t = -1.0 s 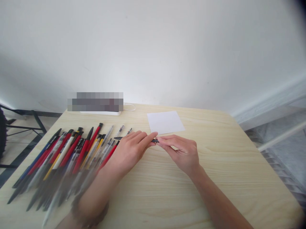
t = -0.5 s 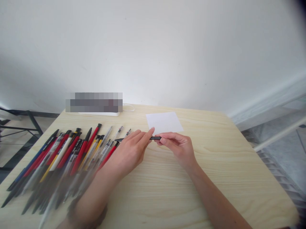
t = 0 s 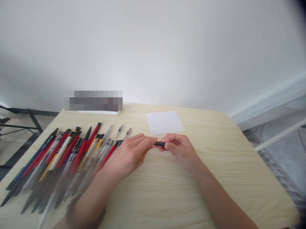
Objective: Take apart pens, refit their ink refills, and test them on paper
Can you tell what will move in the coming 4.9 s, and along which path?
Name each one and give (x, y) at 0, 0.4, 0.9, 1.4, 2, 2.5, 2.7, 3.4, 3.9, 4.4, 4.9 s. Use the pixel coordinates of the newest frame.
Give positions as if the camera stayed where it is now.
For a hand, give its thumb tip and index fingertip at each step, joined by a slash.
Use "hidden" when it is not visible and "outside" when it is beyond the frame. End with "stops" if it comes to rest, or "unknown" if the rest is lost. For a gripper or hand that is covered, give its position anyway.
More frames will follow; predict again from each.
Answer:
black ballpoint pen: (139, 142) (138, 143) (140, 142) (138, 141) (136, 139) (136, 139) (135, 139) (133, 135) (133, 136) (115, 132) (116, 133)
black pen top with clip: (161, 144) (160, 144) (161, 141) (163, 137) (167, 138) (168, 141) (168, 141) (170, 141) (168, 142) (151, 125) (144, 124)
tiny white pen piece: hidden hidden hidden hidden (158, 136) (157, 138) (157, 138) (157, 137) (155, 136) (140, 123) (136, 123)
left hand: (153, 147)/(160, 145) (154, 147)/(159, 144) (153, 145)/(158, 141) (153, 143)/(158, 139) (153, 142)/(156, 138) (152, 142)/(156, 138) (152, 142)/(155, 138) (151, 140)/(153, 139) (151, 140)/(152, 137) (134, 130)/(135, 130) (131, 131)/(131, 133)
right hand: (165, 145)/(163, 143) (164, 143)/(162, 144) (166, 142)/(164, 140) (169, 137)/(163, 135) (169, 133)/(165, 134) (157, 141)/(155, 140) (159, 140)/(155, 140) (160, 139)/(157, 136) (158, 140)/(155, 136) (141, 124)/(140, 125) (135, 124)/(134, 123)

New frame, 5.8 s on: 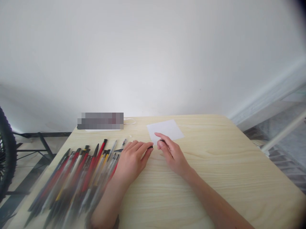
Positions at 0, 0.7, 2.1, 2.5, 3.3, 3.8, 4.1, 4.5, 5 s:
black ballpoint pen: (134, 149) (142, 151) (177, 150) (175, 147) (172, 142) (175, 141) (177, 140) (183, 139) (184, 141)
black pen top with clip: (162, 141) (159, 147) (193, 144) (190, 139) (185, 134) (189, 133) (192, 133) (198, 134) (193, 132)
left hand: (151, 151)/(154, 146) (153, 153)/(160, 145) (148, 147)/(155, 141) (162, 156)/(164, 151) (159, 152)/(160, 149) (158, 155)/(156, 143) (156, 153)/(158, 144) (155, 152)/(157, 147) (155, 152)/(156, 147)
right hand: (161, 144)/(155, 136) (162, 152)/(160, 146) (195, 139)/(191, 150) (196, 134)/(187, 145) (187, 138)/(166, 137) (175, 137)/(166, 144) (177, 139)/(172, 139) (183, 137)/(177, 140) (182, 147)/(182, 145)

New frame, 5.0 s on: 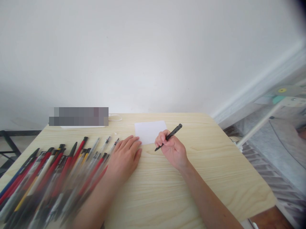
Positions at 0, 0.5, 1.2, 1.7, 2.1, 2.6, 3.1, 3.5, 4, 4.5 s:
black ballpoint pen: (168, 137) (173, 140) (164, 122) (160, 124) (162, 125) (164, 124) (166, 123) (173, 123) (188, 128) (188, 133)
black pen top with clip: (177, 128) (186, 134) (171, 115) (163, 119) (165, 119) (169, 119) (171, 117) (175, 124) (179, 130) (182, 135)
right hand: (166, 143)/(166, 142) (195, 126)/(183, 146) (173, 107)/(169, 125) (162, 111)/(164, 128) (166, 110)/(166, 128) (171, 110)/(169, 128) (174, 109)/(171, 126) (180, 116)/(171, 130) (176, 135)/(182, 133) (178, 143)/(180, 134)

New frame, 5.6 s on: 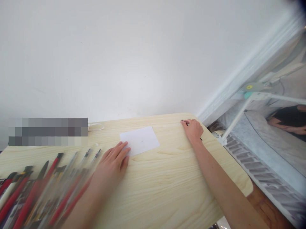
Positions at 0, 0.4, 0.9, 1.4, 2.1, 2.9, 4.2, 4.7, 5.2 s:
clear pen barrel: hidden hidden hidden hidden (79, 179) (79, 171) (123, 163) (127, 159) (129, 161)
clear pen top with clip: (98, 154) (98, 154) (98, 154) (98, 154) (98, 154) (95, 149) (137, 154) (146, 154) (147, 158)
left hand: (128, 158)/(130, 150) (127, 157)/(130, 148) (128, 157)/(130, 148) (128, 157)/(129, 149) (96, 157)/(91, 157) (98, 150)/(94, 155) (128, 165)/(130, 154) (126, 165)/(128, 158) (129, 166)/(132, 156)
right hand: (182, 121)/(184, 122) (186, 120)/(188, 123) (190, 123)/(189, 123) (171, 129)/(172, 125) (145, 140)/(144, 135) (144, 142)/(143, 136) (138, 155)/(136, 159) (140, 157)/(140, 157) (138, 163)/(133, 158)

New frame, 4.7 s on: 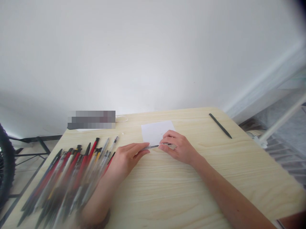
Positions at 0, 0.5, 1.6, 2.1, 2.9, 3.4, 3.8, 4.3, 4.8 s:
clear pen barrel: (149, 147) (151, 149) (151, 147) (152, 147) (154, 151) (149, 143) (145, 146) (142, 144) (144, 142)
clear pen top with clip: (167, 144) (168, 148) (170, 149) (172, 147) (168, 151) hidden hidden hidden (165, 147)
left hand: (148, 152)/(150, 146) (151, 153)/(154, 145) (149, 150)/(152, 143) (150, 152)/(152, 147) (151, 155)/(152, 155) (143, 143)/(148, 136) (140, 144)/(143, 141) (139, 138)/(141, 131) (143, 141)/(140, 136)
right hand: (161, 147)/(161, 147) (159, 152)/(154, 147) (162, 151)/(154, 143) (164, 151)/(160, 148) (161, 155)/(161, 151) (161, 147)/(162, 160) (156, 151)/(159, 163) (153, 151)/(151, 153) (157, 148)/(154, 145)

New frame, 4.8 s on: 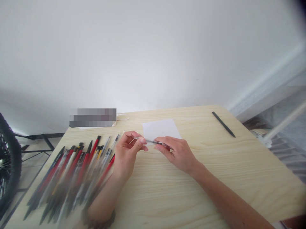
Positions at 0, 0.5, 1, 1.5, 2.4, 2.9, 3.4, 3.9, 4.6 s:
clear pen barrel: (145, 140) (147, 138) (149, 146) (137, 141) (140, 145) (141, 145) stops
clear pen top with clip: (166, 146) (167, 143) (172, 145) (174, 138) (182, 133) (185, 134) (184, 136) (183, 139) (180, 141)
thin black ink refill: hidden hidden hidden (151, 139) (150, 142) (164, 139) (163, 138) (162, 141) (159, 144)
left hand: (144, 139)/(141, 135) (142, 134)/(141, 137) (153, 149)/(151, 144) (143, 142)/(142, 142) (144, 147)/(145, 145) (145, 148)/(148, 144) (141, 157)/(154, 155) (150, 152)/(143, 149) (150, 150)/(150, 143)
right hand: (158, 147)/(155, 143) (160, 144)/(156, 137) (163, 148)/(159, 145) (169, 141)/(164, 137) (174, 135)/(171, 133) (177, 136)/(176, 138) (176, 138)/(175, 140) (175, 140)/(175, 143) (172, 144)/(171, 146)

